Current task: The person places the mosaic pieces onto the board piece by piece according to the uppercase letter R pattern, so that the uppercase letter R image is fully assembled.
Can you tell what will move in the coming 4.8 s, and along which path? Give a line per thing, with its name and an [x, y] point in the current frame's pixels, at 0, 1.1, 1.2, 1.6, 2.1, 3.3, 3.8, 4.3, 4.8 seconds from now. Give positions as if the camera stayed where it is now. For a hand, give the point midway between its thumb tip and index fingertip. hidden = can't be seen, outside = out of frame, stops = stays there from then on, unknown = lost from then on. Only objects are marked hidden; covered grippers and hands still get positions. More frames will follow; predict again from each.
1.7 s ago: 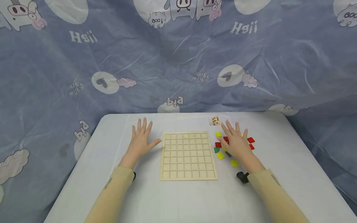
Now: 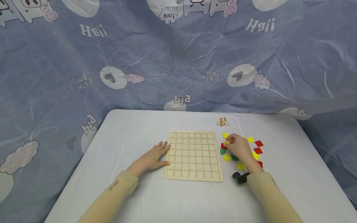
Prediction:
yellow square tile: [226, 142] [185, 141] stops
red square tile: [223, 146] [223, 146] [223, 146] [223, 146] [223, 146] [194, 140] stops
right hand: [229, 144] [189, 140] [189, 140] [212, 140] [227, 148] [199, 138] [196, 139] [205, 135] [230, 133]

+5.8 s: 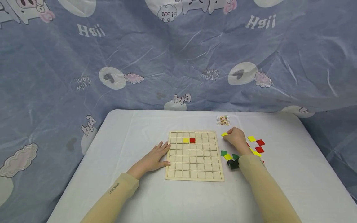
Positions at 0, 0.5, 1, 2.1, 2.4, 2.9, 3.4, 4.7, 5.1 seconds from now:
yellow square tile: [225, 134] [213, 131] [199, 140] stops
green quarter-circle tile: [224, 153] [224, 153] [224, 153] [224, 153] [223, 152] [224, 152] [215, 138] [205, 140] [205, 140]
right hand: [231, 137] [218, 131] [203, 138] [225, 150] [225, 153] [226, 153] [219, 140] [220, 137] [240, 145]

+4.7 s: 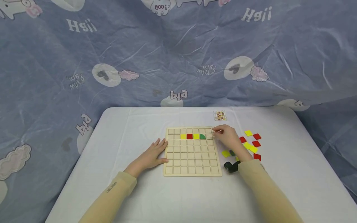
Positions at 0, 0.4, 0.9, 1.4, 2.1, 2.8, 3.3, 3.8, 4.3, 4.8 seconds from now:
red square tile: hidden [234, 141] [236, 140] [230, 138] [206, 142] stops
green quarter-circle tile: [232, 153] [232, 153] [232, 153] [232, 153] [232, 153] [232, 153] [232, 153] [232, 152] [228, 146] [205, 149]
right hand: [217, 132] [237, 140] [240, 143] [234, 139] [209, 141] [211, 140] [234, 147] [234, 154] [230, 148] [211, 148]

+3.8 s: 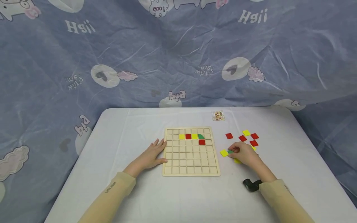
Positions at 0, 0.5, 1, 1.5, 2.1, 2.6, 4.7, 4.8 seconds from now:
green quarter-circle tile: [230, 152] [226, 146] [204, 148] stops
yellow square tile: [224, 153] [224, 153] [224, 153] [224, 153] [224, 153] [224, 152] [196, 149] [196, 148]
right hand: [232, 154] [228, 148] [209, 147] [206, 147] [219, 144] [227, 152] [201, 146] [205, 142]

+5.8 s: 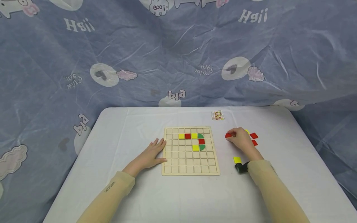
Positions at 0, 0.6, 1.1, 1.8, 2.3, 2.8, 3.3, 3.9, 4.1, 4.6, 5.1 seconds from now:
red square tile: [228, 135] [219, 131] [192, 144] [189, 148] stops
yellow square tile: [238, 160] [238, 160] [238, 160] [238, 160] [238, 160] [238, 160] [239, 161] [228, 153] [213, 147] [187, 145] [182, 147]
right hand: [232, 136] [222, 133] [197, 144] [193, 147] [218, 144] [237, 158] [240, 163] [229, 155] [216, 148] [190, 145] [186, 146]

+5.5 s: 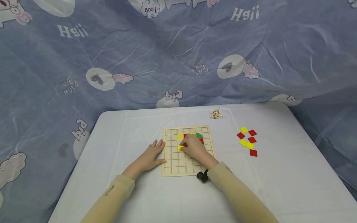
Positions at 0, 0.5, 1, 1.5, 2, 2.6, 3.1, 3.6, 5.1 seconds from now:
red square tile: [241, 135] [241, 135] [241, 135] [240, 135] [232, 133] [193, 138] [181, 142] stops
right hand: [184, 148] [198, 139] [239, 134] [245, 136] [236, 134] [198, 138] [185, 141] [186, 142] [258, 142]

